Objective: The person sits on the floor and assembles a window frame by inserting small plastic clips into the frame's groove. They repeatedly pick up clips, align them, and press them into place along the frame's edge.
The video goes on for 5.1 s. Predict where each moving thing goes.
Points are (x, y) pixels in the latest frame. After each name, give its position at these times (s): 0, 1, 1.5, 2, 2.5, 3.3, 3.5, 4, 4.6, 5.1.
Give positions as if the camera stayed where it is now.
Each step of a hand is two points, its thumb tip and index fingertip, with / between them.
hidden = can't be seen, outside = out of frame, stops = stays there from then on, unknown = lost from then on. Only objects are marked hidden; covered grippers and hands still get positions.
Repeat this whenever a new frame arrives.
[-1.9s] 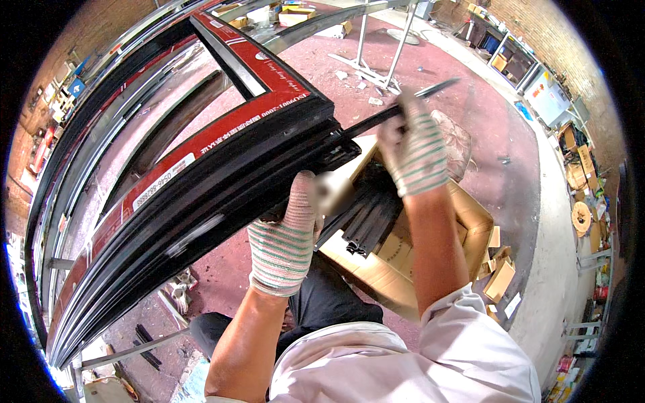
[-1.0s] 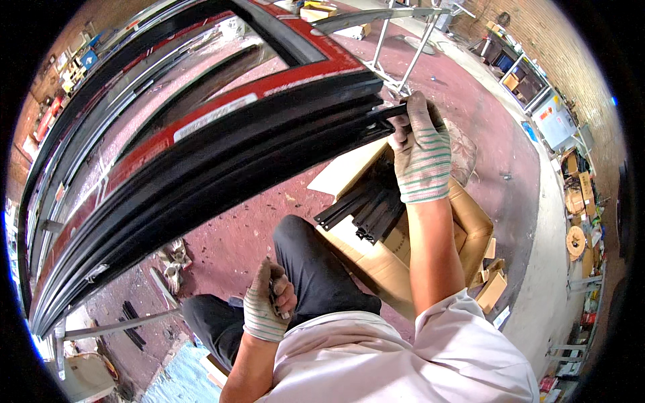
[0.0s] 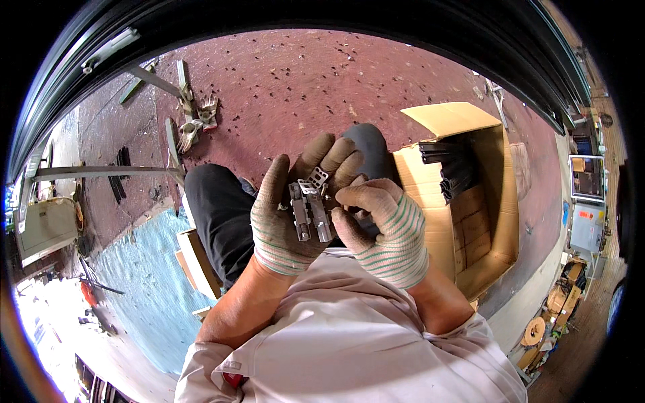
grey metal latch piece: (299, 212) (287, 216) (280, 208) (278, 205) (282, 193) (302, 184) (312, 198) (323, 207) (322, 212) (321, 212)
small perforated metal clip: (317, 178) (304, 185) hidden hidden hidden hidden hidden (341, 195) (331, 200) (331, 203)
handful of small metal fittings: (319, 212) (305, 216) (294, 194) (286, 186) (287, 186) (288, 205) (293, 222) (302, 234) (298, 236) (300, 240)
left hand: (278, 159)/(327, 135) (257, 166)/(307, 139) (252, 165)/(293, 142) (254, 165)/(285, 156) (252, 165)/(281, 167) (272, 171)/(297, 187) (264, 173)/(311, 218) (292, 195)/(320, 223) stops
right hand: (338, 214)/(346, 196) (319, 198)/(322, 182) (302, 233)/(307, 218) (289, 227)/(296, 215) (293, 211)/(300, 201) (324, 191)/(336, 182) (327, 210)/(334, 201) (345, 200)/(347, 189) (339, 200)/(336, 191) (335, 202)/(335, 191)

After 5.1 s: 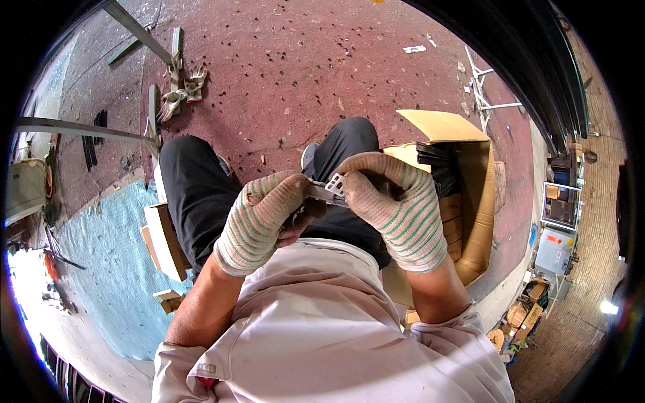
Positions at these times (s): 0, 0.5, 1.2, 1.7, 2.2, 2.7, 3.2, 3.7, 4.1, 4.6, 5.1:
grey metal latch piece: (322, 193) (329, 205) (335, 209) (328, 206) (323, 205) (322, 201) (322, 201) (322, 203) (317, 200) stops
small perforated metal clip: (336, 184) (341, 177) (337, 202) (329, 203) (323, 202) stops
left hand: (296, 176)/(317, 208) (301, 181)/(329, 206) (316, 186)/(327, 211) (317, 190)/(328, 209) (317, 191)/(327, 210) (310, 184)/(326, 207) (311, 194)/(323, 212) (317, 199)/(324, 202) (307, 202)/(316, 203) (309, 204)/(313, 199) (310, 201)/(312, 195)
right hand: (342, 184)/(340, 173) (348, 177)/(346, 166) (346, 192)/(345, 175) (337, 195)/(337, 184) (338, 199)/(336, 186) (337, 191)/(331, 178) (338, 188)/(332, 178) (341, 192)/(334, 185) (342, 199)/(339, 193) (333, 203)/(330, 191) (334, 200)/(330, 189)

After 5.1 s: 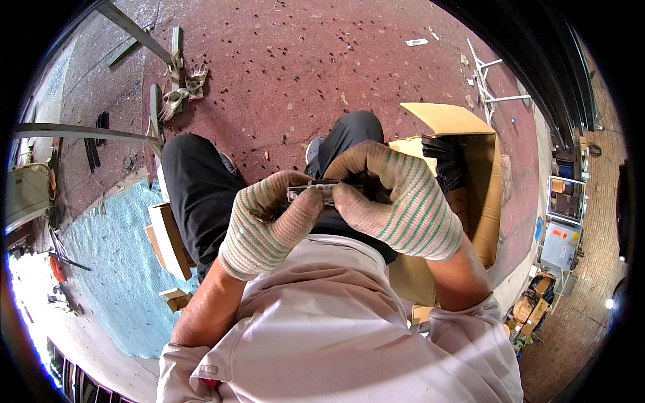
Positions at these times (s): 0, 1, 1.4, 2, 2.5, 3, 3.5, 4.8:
grey metal latch piece: (321, 193) (366, 172) (524, 161) (577, 161) (574, 149) (565, 136) stops
small perforated metal clip: (326, 193) (359, 169) (511, 154) hidden hidden hidden hidden hidden
handful of small metal fittings: hidden (299, 213) (303, 202) (310, 199) (314, 197) stops
left hand: (314, 196)/(316, 190) (287, 168)/(320, 213) (296, 159)/(316, 187) (318, 154)/(322, 185) (318, 155)/(324, 186) (318, 159)/(326, 182) (317, 160)/(329, 185) (319, 167)/(328, 185)
right hand: (338, 195)/(335, 183) (369, 186)/(371, 157) (520, 169)/(510, 153) (574, 173)/(566, 156) (572, 153)/(563, 136) (560, 136)/(559, 127) (560, 135)/(557, 124) (442, 159)/(447, 153)

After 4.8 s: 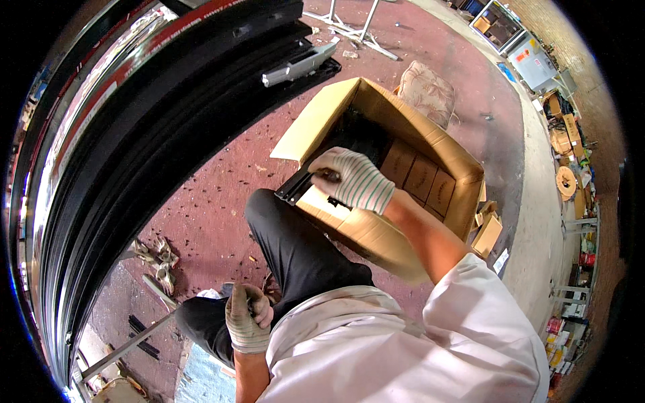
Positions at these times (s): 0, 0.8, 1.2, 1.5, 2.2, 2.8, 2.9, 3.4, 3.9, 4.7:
long black strip: hidden (341, 160) (416, 127) (431, 131) (459, 37) outside (436, 4) (405, 27) (396, 27) (422, 40)
left hand: (237, 288)/(253, 291) (238, 287)/(256, 294) (239, 283)/(256, 292) (240, 280)/(258, 289) (245, 286)/(263, 292) (246, 285)/(265, 295) (247, 284)/(264, 294) (248, 280)/(265, 292) (239, 272)/(256, 283) (136, 229)/(181, 247)
right hand: (316, 180)/(316, 169) (347, 152)/(341, 145) (444, 109)/(443, 112) (468, 116)/(467, 122) (449, 111)/(431, 96) (368, 19)/(359, 12) (361, 24)/(351, 21) (365, 37)/(348, 43) (357, 40)/(344, 43) (362, 62)/(350, 56)

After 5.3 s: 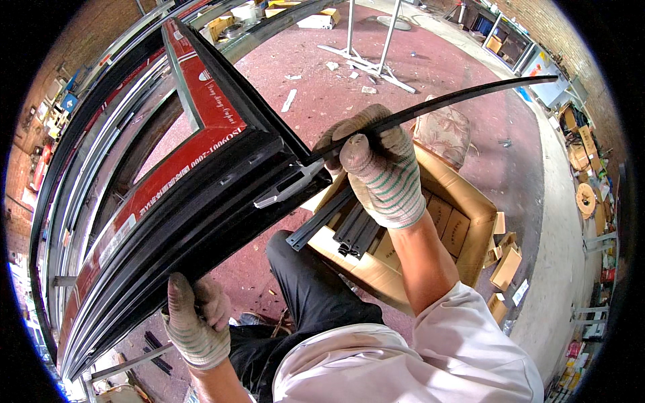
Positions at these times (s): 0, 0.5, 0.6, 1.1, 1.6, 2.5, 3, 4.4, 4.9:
long black strip: (428, 106) (394, 111) (386, 107) (399, 104) (390, 98) (382, 116) (398, 110) (395, 127) (391, 124)
left hand: (173, 279)/(202, 291) (172, 277)/(200, 288) (173, 278)/(198, 291) (174, 275)/(200, 287) (176, 277)/(203, 281) (175, 277)/(201, 281) (172, 280)/(199, 291) (169, 277)/(202, 294) (238, 221)/(279, 253)
right hand: (351, 140)/(342, 135) (352, 139)/(342, 136) (352, 140)/(338, 134) (353, 116)/(342, 139) (345, 114)/(352, 147) (341, 116)/(347, 150) (347, 129)/(342, 151) (365, 117)/(352, 161) (358, 117)/(341, 155)

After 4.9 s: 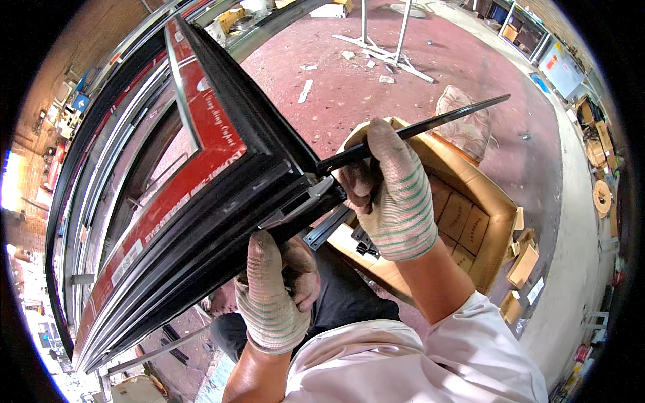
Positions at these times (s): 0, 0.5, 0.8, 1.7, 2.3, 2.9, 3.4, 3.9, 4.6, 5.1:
long black strip: (415, 129) (421, 126) (423, 121) (415, 111) (404, 108) (415, 122) (424, 117) (417, 101) (429, 112) (436, 113)
left hand: (253, 234)/(297, 263) (260, 231)/(303, 269) (264, 234)/(304, 266) (272, 241)/(306, 246) (269, 239)/(301, 253) (268, 235)/(293, 267) (263, 240)/(289, 246) (275, 239)/(301, 256) (340, 217)/(358, 235) (330, 156)/(351, 192)
right hand: (379, 121)/(361, 161) (375, 126)/(362, 159) (368, 124)/(363, 153) (355, 132)/(358, 165) (352, 125)/(353, 170) (347, 146)/(335, 152) (359, 156)/(339, 159) (359, 159)/(342, 163) (365, 167)/(345, 166) (370, 156)/(343, 160)

